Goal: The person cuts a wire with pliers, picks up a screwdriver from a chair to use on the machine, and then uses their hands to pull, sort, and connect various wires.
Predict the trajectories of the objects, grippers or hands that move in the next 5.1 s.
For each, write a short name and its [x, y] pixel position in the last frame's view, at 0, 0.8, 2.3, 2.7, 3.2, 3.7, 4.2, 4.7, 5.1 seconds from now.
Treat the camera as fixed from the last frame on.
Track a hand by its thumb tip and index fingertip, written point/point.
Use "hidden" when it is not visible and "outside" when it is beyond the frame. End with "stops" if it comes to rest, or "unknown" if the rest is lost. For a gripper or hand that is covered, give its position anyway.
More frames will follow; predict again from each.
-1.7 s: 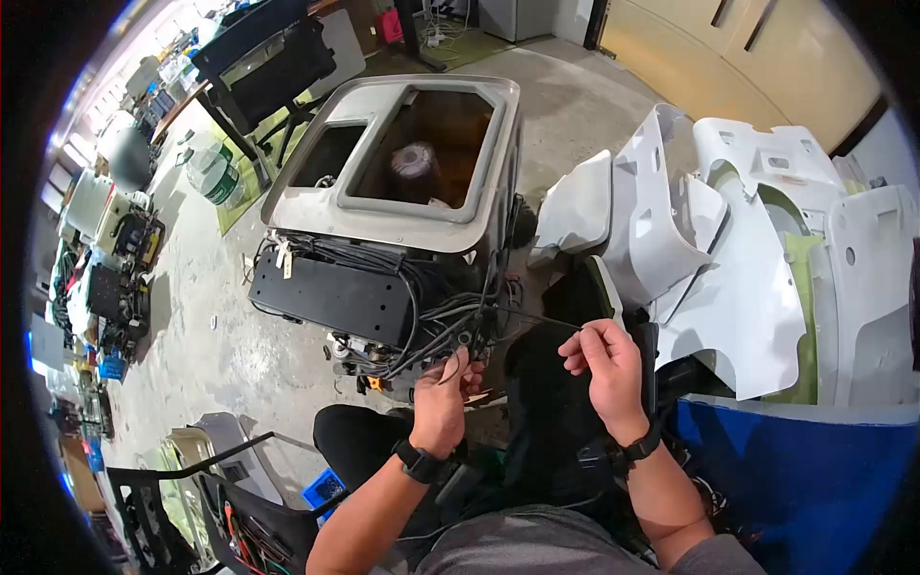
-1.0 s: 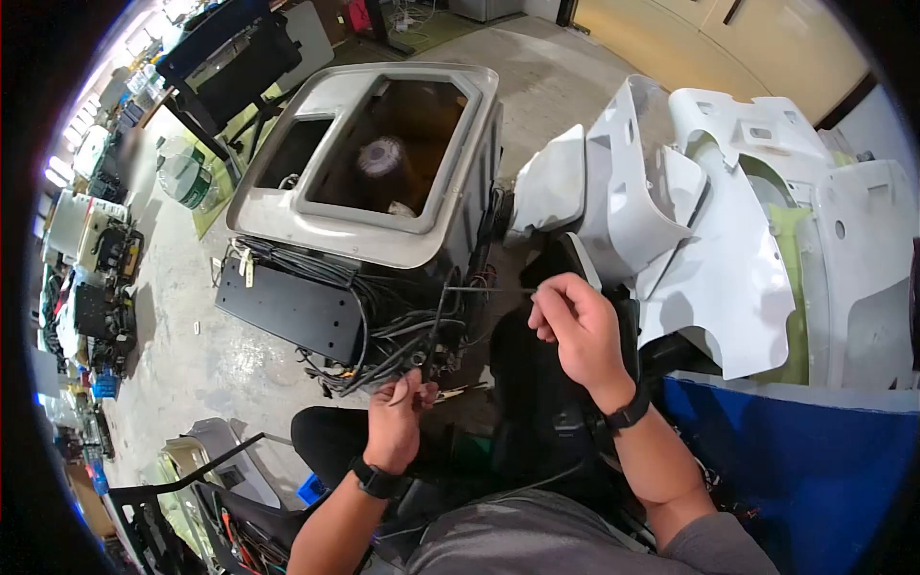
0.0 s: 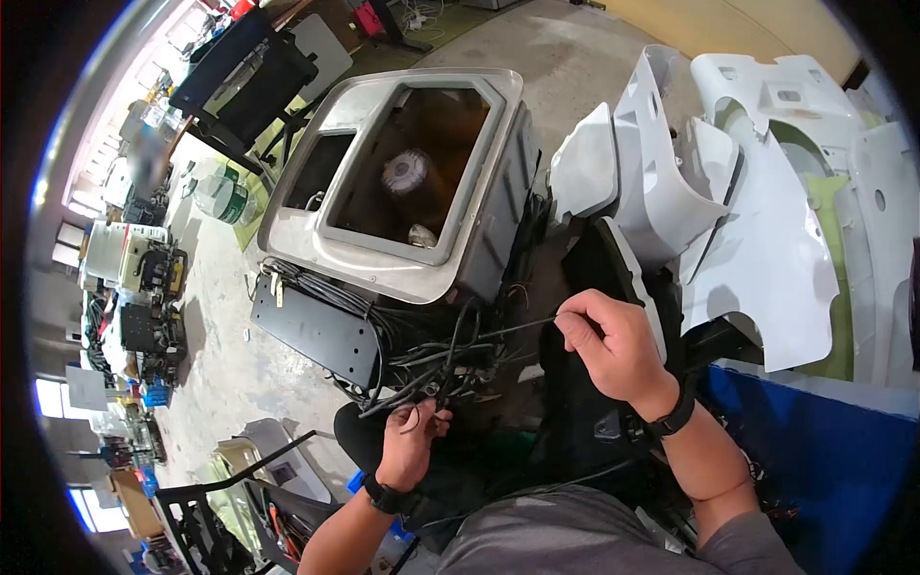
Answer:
black zip tie: [512, 328] [508, 335] [493, 314] [471, 321] [454, 309] [409, 329] [404, 336] [383, 342] [392, 340]
bundle of black cables: [430, 367] [440, 349] [438, 341] [432, 346] [430, 349] [425, 351] [424, 351] [424, 359] [409, 362]
left hand: [427, 397]/[438, 406] [420, 340]/[412, 322] [416, 353]/[414, 336] [407, 384]/[419, 347] [403, 397]/[417, 352] [404, 398]/[413, 353] [406, 397]/[414, 353] [407, 395]/[413, 353] [405, 361]/[397, 335]
right hand: [559, 319]/[563, 319] [561, 327]/[565, 328] [545, 309]/[550, 308] [501, 318]/[506, 312] [511, 271]/[510, 276] [419, 325]/[424, 318] [409, 330]/[417, 323] [386, 338]/[401, 332] [395, 340]/[398, 330]

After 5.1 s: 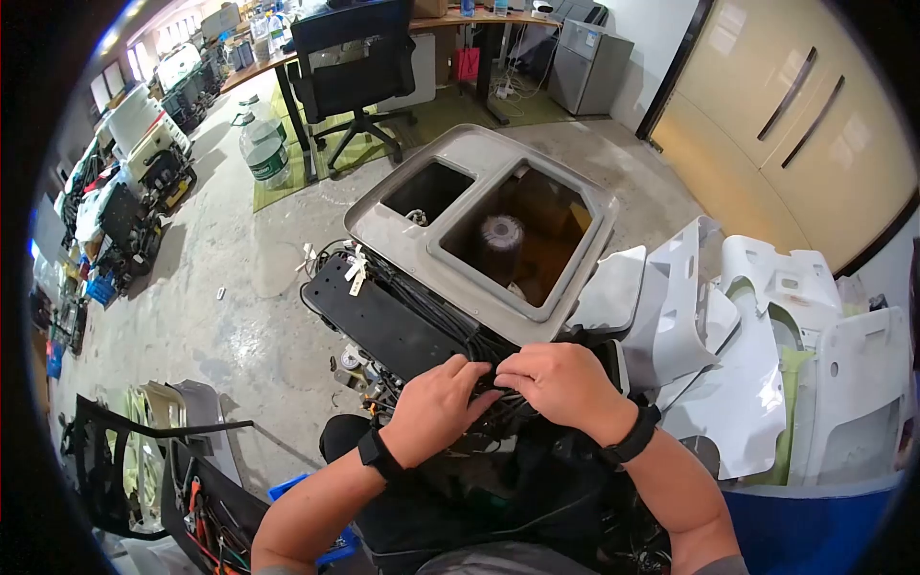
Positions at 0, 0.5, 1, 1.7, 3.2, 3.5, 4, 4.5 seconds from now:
black zip tie: [493, 379] hidden hidden [500, 371] hidden hidden [486, 375] [538, 369]
left hand: [492, 401]/[492, 377] [496, 379]/[489, 374] [498, 382]/[488, 381] [494, 384]/[489, 372] [503, 348]/[471, 361] [508, 345]/[469, 362] [480, 399]/[472, 391] [494, 431]/[498, 407]
right hand: [505, 381]/[507, 374] [492, 364]/[528, 384] [501, 358]/[525, 387] [506, 373]/[504, 357] [486, 371]/[482, 375] [483, 368]/[479, 371] [496, 365]/[488, 359] [541, 374]/[546, 365]

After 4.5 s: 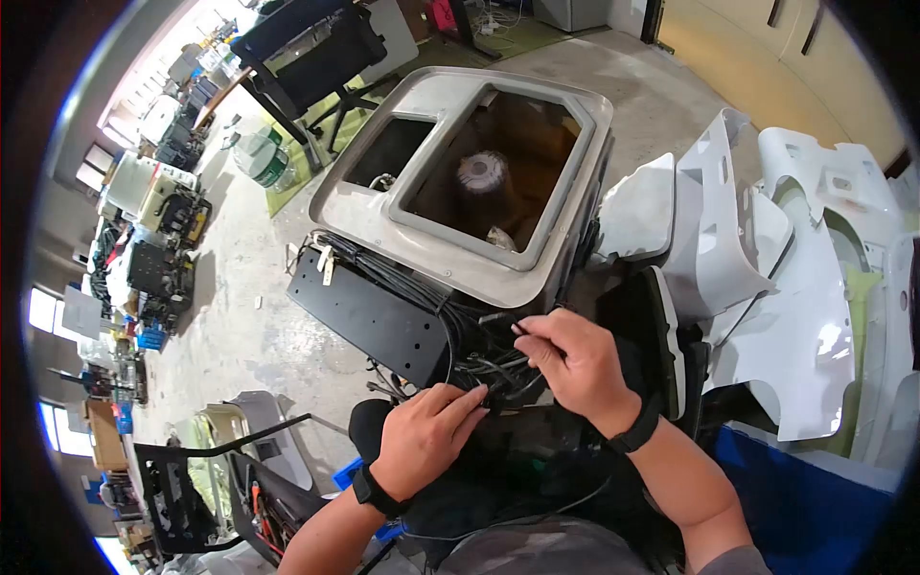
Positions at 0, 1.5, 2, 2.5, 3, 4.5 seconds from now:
black zip tie: [513, 338] [502, 352] [497, 360] [497, 357] [500, 352] [495, 361]
left hand: [481, 413]/[481, 386] [489, 408]/[482, 368] stops
right hand: [518, 344]/[525, 330] [512, 355]/[515, 347] [508, 359]/[511, 352] [503, 358]/[508, 355] [509, 352]/[510, 348] [504, 368]/[508, 365]

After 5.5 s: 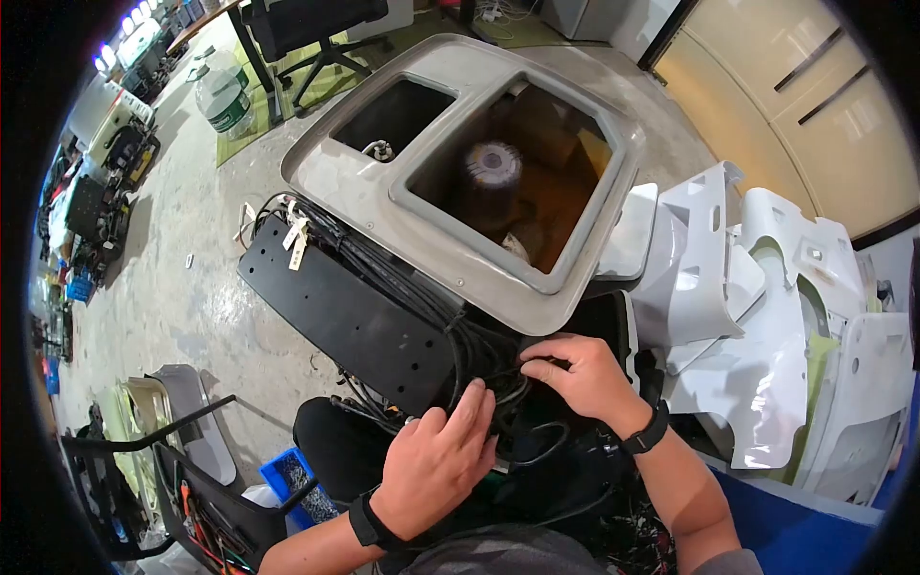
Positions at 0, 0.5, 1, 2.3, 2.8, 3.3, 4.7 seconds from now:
black zip tie: [517, 362] [529, 360] [528, 352] [522, 360] [523, 355] [534, 368] [526, 396]
right hand: [526, 372]/[527, 361] [537, 345]/[529, 354] [539, 336]/[520, 344] [532, 352]/[523, 354] [536, 346]/[527, 348] [539, 368]/[532, 365] [536, 399]/[525, 395]

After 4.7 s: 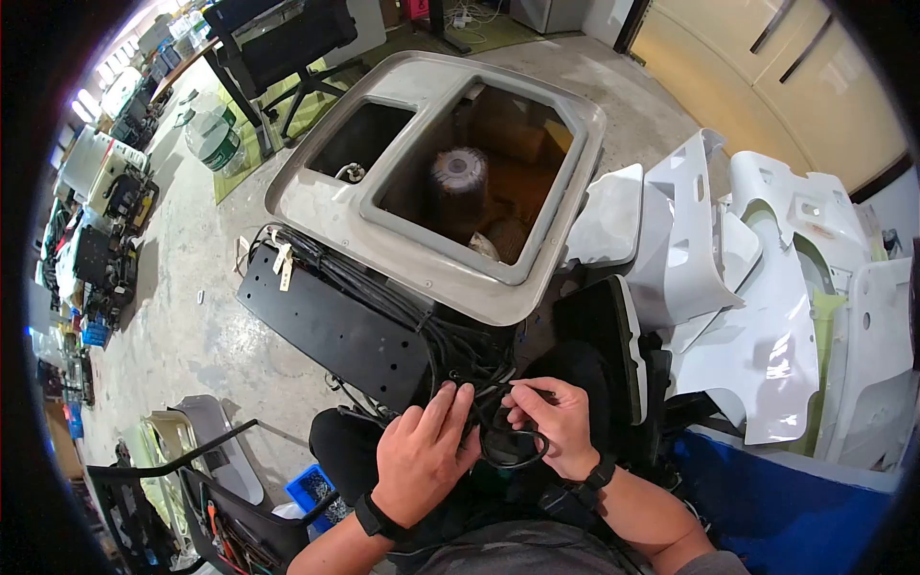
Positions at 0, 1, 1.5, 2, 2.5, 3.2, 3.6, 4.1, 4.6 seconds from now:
black zip tie: [509, 387] [494, 397] [506, 395] [505, 394] [485, 345] [538, 363] [512, 399] [454, 398] [464, 396]
left hand: [468, 430]/[469, 386] [465, 433]/[466, 389] [466, 432]/[467, 387] [464, 433]/[469, 391] [466, 433]/[470, 389] [464, 433]/[466, 393] [464, 478]/[512, 455] [420, 370]/[425, 353] [434, 368]/[435, 353]
right hand: [517, 389]/[508, 386] [510, 410]/[506, 401] [518, 406]/[516, 398] [523, 398]/[516, 391] [509, 321]/[498, 332] [572, 330]/[560, 348] [512, 383]/[503, 405] [527, 386]/[514, 404] [515, 413]/[505, 424]

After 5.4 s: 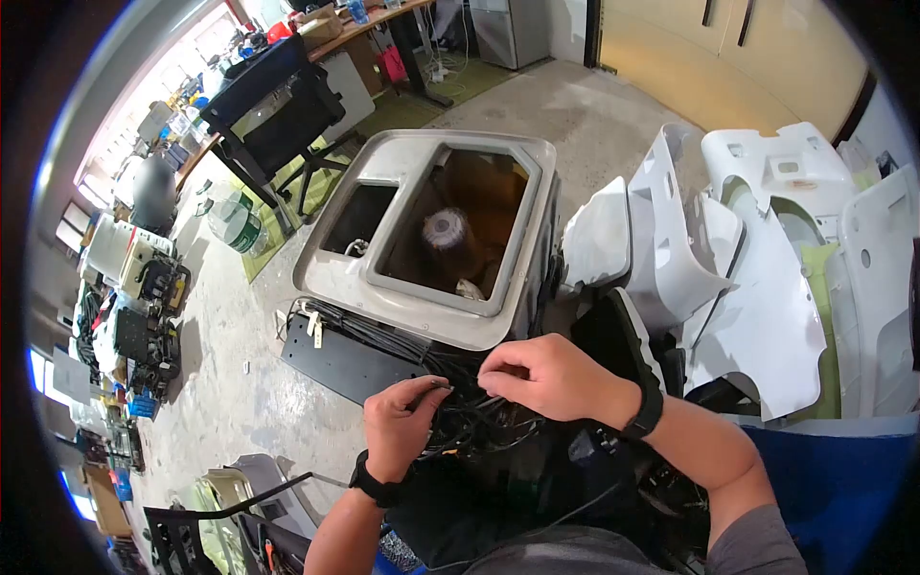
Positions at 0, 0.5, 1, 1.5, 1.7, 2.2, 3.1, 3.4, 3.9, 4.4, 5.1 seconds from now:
black zip tie: [461, 388] [461, 391] [457, 385] [447, 395] [454, 391] [448, 390] [447, 396] [452, 393] [436, 401] [450, 395] [453, 391]
right hand: [487, 383]/[490, 379] [464, 403]/[471, 389] [469, 392]/[480, 381] [464, 392]/[463, 386] [474, 389]/[473, 383] [459, 393]/[467, 384] [443, 397]/[477, 391] [447, 385]/[481, 381] [450, 402]/[453, 393] [428, 387]/[482, 399] [473, 393]/[484, 382]

